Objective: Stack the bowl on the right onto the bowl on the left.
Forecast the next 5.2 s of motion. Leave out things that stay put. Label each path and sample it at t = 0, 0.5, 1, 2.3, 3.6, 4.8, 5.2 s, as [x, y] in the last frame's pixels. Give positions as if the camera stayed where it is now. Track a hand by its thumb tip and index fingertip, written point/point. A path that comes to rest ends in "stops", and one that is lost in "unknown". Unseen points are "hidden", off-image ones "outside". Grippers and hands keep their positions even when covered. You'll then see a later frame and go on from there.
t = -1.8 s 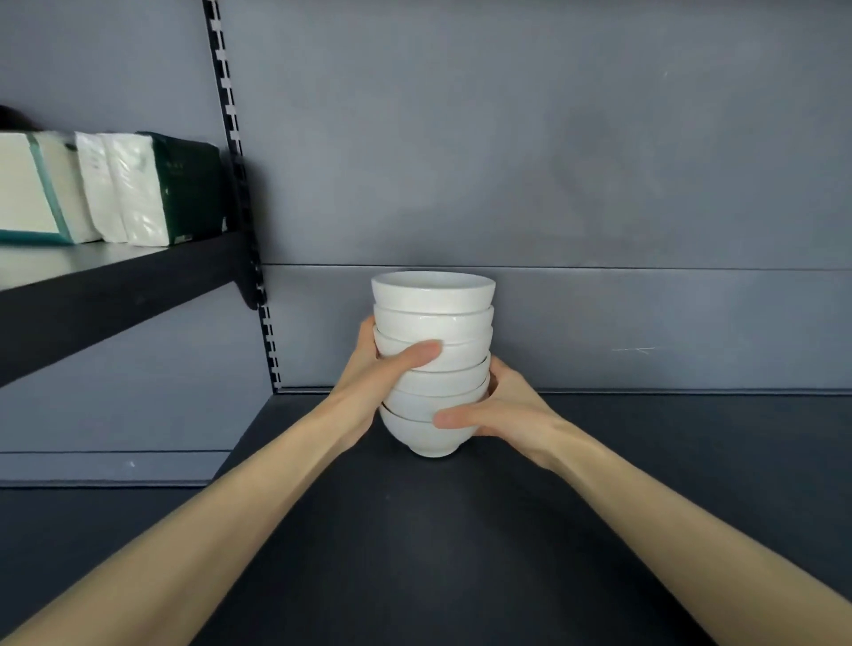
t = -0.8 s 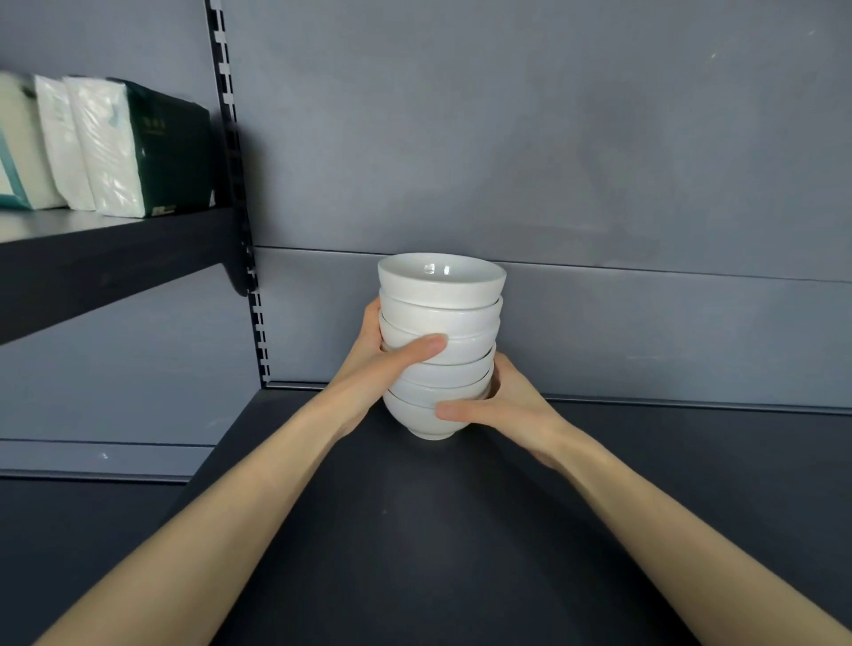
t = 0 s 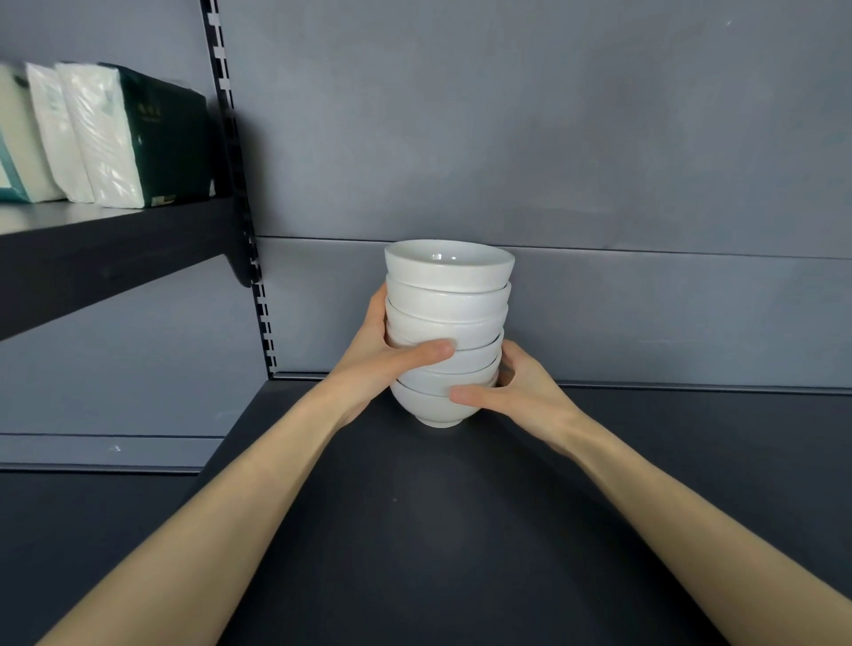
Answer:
left hand: [454, 351]/[420, 281] [453, 352]/[418, 285] [444, 360]/[423, 295] [442, 392]/[422, 328] [444, 390]/[416, 333] [715, 442]/[681, 329] outside
right hand: [449, 393]/[467, 339] [452, 394]/[461, 339] [466, 375]/[475, 314] [466, 365]/[479, 296] [468, 363]/[481, 293] outside unknown

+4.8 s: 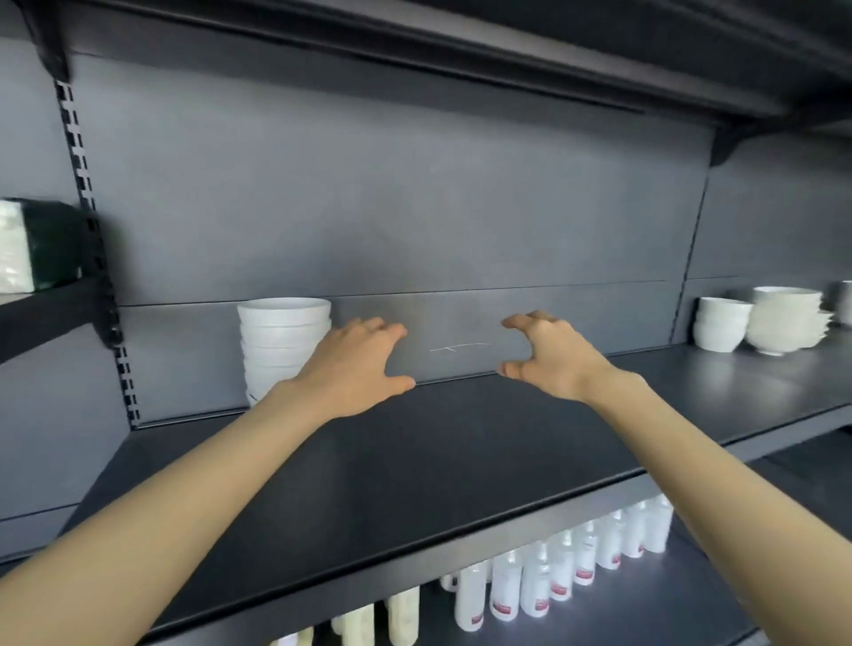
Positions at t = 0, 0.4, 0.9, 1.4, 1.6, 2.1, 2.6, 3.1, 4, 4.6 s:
stack of cream bowls: [783, 320] [783, 320] [783, 320] [783, 320] [783, 320] [783, 320] [784, 317] [779, 317] [795, 319] [803, 320]
left hand: [417, 371]/[406, 325] [633, 355]/[620, 303] outside outside outside/[843, 293] [833, 298]/[792, 275] [842, 292]/[767, 276] [840, 296]/[768, 281] [833, 313]/[829, 297] [848, 312]/[840, 297]
right hand: [497, 364]/[502, 315] [740, 362]/[749, 308] outside outside outside [842, 324]/[835, 303] [814, 332]/[793, 306] [813, 335]/[786, 307] [828, 344]/[818, 322] [846, 341]/[809, 323]

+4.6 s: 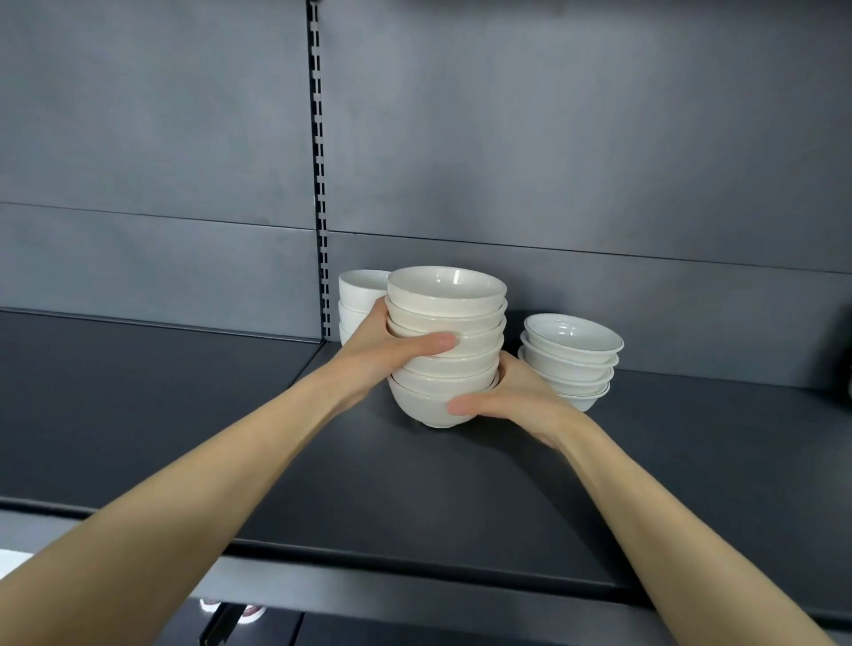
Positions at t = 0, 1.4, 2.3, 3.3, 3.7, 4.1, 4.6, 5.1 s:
stack of cream bowls: [446, 345] outside outside outside outside outside outside outside
left hand: [456, 343]/[442, 301] outside outside outside outside outside outside outside
right hand: [446, 410]/[446, 354] outside outside outside outside outside outside outside

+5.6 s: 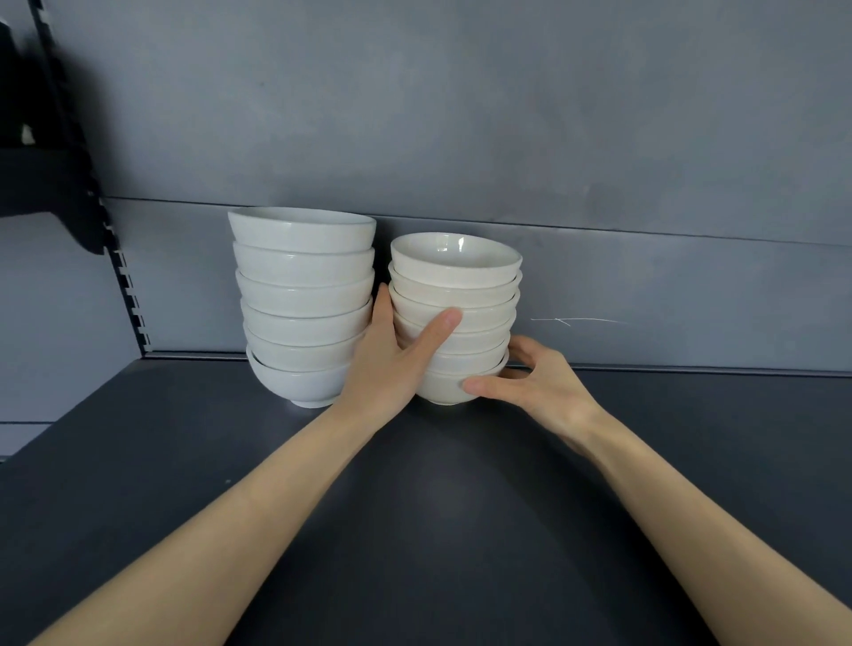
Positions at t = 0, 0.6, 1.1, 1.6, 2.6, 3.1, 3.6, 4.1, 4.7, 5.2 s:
left hand: [463, 312]/[423, 270] [462, 311]/[424, 273] [453, 315]/[425, 290] [545, 375]/[524, 335] outside outside outside outside outside outside
right hand: [464, 385]/[480, 335] [463, 381]/[481, 333] [461, 390]/[479, 339] [634, 387]/[643, 326] outside outside outside outside outside outside

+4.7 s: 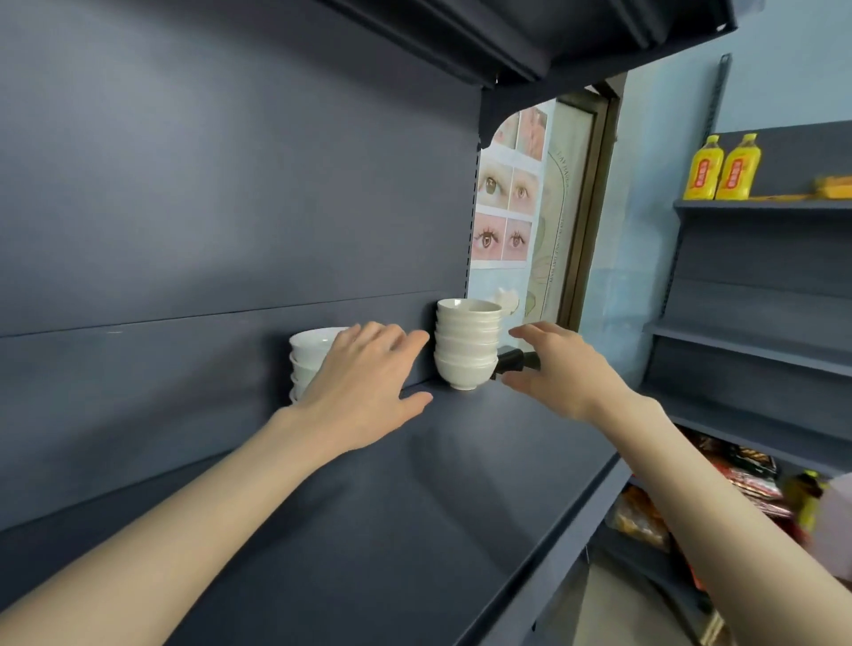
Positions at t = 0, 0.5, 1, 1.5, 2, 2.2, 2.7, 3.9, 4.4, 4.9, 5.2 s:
stack of cream bowls: [467, 344] [467, 344] [467, 344] [472, 338] [470, 339] [472, 338] [480, 334] [490, 560] hidden hidden hidden
left hand: [438, 382]/[425, 330] [480, 363]/[456, 325] [492, 370]/[449, 330] [493, 364]/[452, 348] [489, 366]/[449, 343] [489, 374]/[471, 338] [496, 367]/[488, 333] outside/[533, 555] unknown
right hand: [502, 368]/[508, 322] [513, 338]/[513, 305] [493, 331]/[496, 299] [489, 343]/[472, 315] [492, 340]/[471, 316] [492, 339]/[471, 316] [490, 338]/[482, 317] [529, 555]/[528, 466] unknown

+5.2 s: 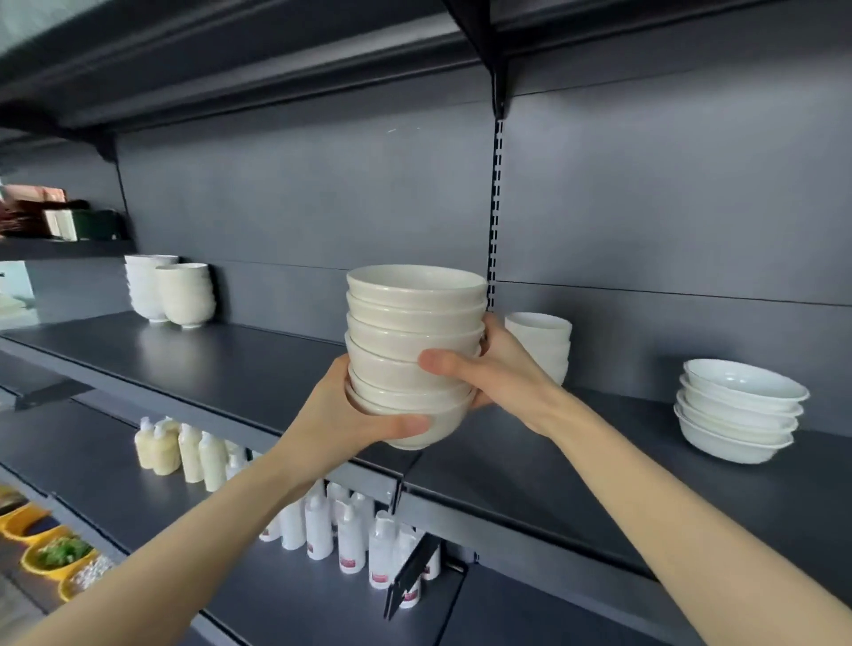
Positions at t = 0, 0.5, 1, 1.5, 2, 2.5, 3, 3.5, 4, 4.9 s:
stack of cream bowls: [414, 354] [292, 310] [223, 288] [197, 294] [208, 297] [200, 293] [207, 293] stops
left hand: [431, 419]/[412, 359] [302, 352]/[291, 310] [227, 322]/[221, 289] [190, 325]/[188, 295] [201, 324]/[215, 301] [187, 318]/[209, 292] [190, 319]/[208, 293] [193, 317]/[207, 296] stops
right hand: [413, 365]/[434, 308] [295, 308]/[312, 282] [219, 288]/[248, 267] [189, 298]/[228, 279] [202, 299]/[225, 284] [189, 297]/[214, 281] [199, 296]/[226, 287] stops

